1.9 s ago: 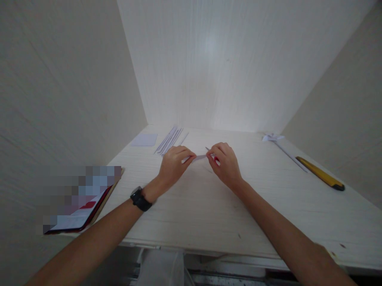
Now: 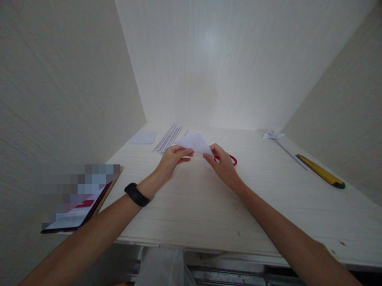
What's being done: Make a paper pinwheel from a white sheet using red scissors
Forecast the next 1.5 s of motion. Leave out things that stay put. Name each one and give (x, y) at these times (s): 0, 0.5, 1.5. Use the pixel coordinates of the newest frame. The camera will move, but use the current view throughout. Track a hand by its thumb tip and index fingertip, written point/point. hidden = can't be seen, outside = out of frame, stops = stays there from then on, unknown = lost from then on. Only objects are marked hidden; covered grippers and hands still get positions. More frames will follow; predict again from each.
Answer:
left hand: (194, 150)/(191, 151) (193, 148)/(190, 150) (199, 156)/(197, 155)
right hand: (204, 154)/(207, 156) (203, 152)/(207, 155) (198, 156)/(200, 159)

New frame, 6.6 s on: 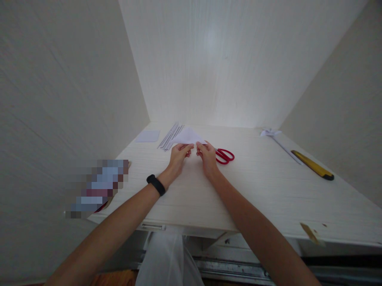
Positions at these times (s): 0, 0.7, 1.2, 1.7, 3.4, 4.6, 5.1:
folded white paper sheet: (189, 137) (194, 136) (196, 136) (198, 137) (197, 136) (191, 136) (190, 135)

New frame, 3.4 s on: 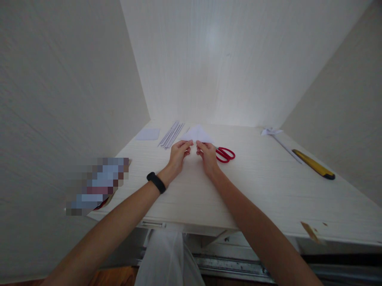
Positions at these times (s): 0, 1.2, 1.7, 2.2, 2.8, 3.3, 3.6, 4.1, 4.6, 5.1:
folded white paper sheet: (198, 134) (192, 134) (191, 134) (190, 133) (190, 133) (189, 133) (189, 133) (188, 134) (188, 133) (192, 135)
right hand: (196, 139)/(195, 139) (197, 139)/(195, 140) (199, 138)/(197, 140) (200, 138)/(198, 140) (200, 138)/(198, 139) (199, 138)/(197, 139) (202, 138)/(200, 139) (203, 138)/(201, 138) (205, 138)/(203, 138) (195, 139)/(193, 141)

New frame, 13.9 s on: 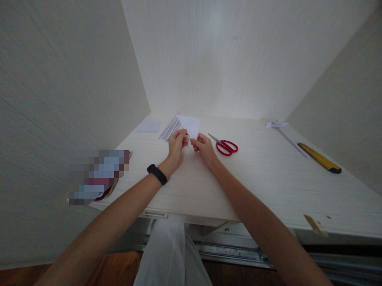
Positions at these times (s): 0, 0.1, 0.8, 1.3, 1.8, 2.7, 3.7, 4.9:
folded white paper sheet: (189, 126) (191, 126) (195, 123) (190, 125) (190, 126) (198, 127) (205, 128) (198, 126)
right hand: (189, 136)/(188, 137) (188, 136)/(187, 137) (191, 136)/(191, 136) (188, 137)/(188, 138) (196, 132)/(194, 133) (203, 130)/(201, 129) (200, 131)/(199, 132) unknown

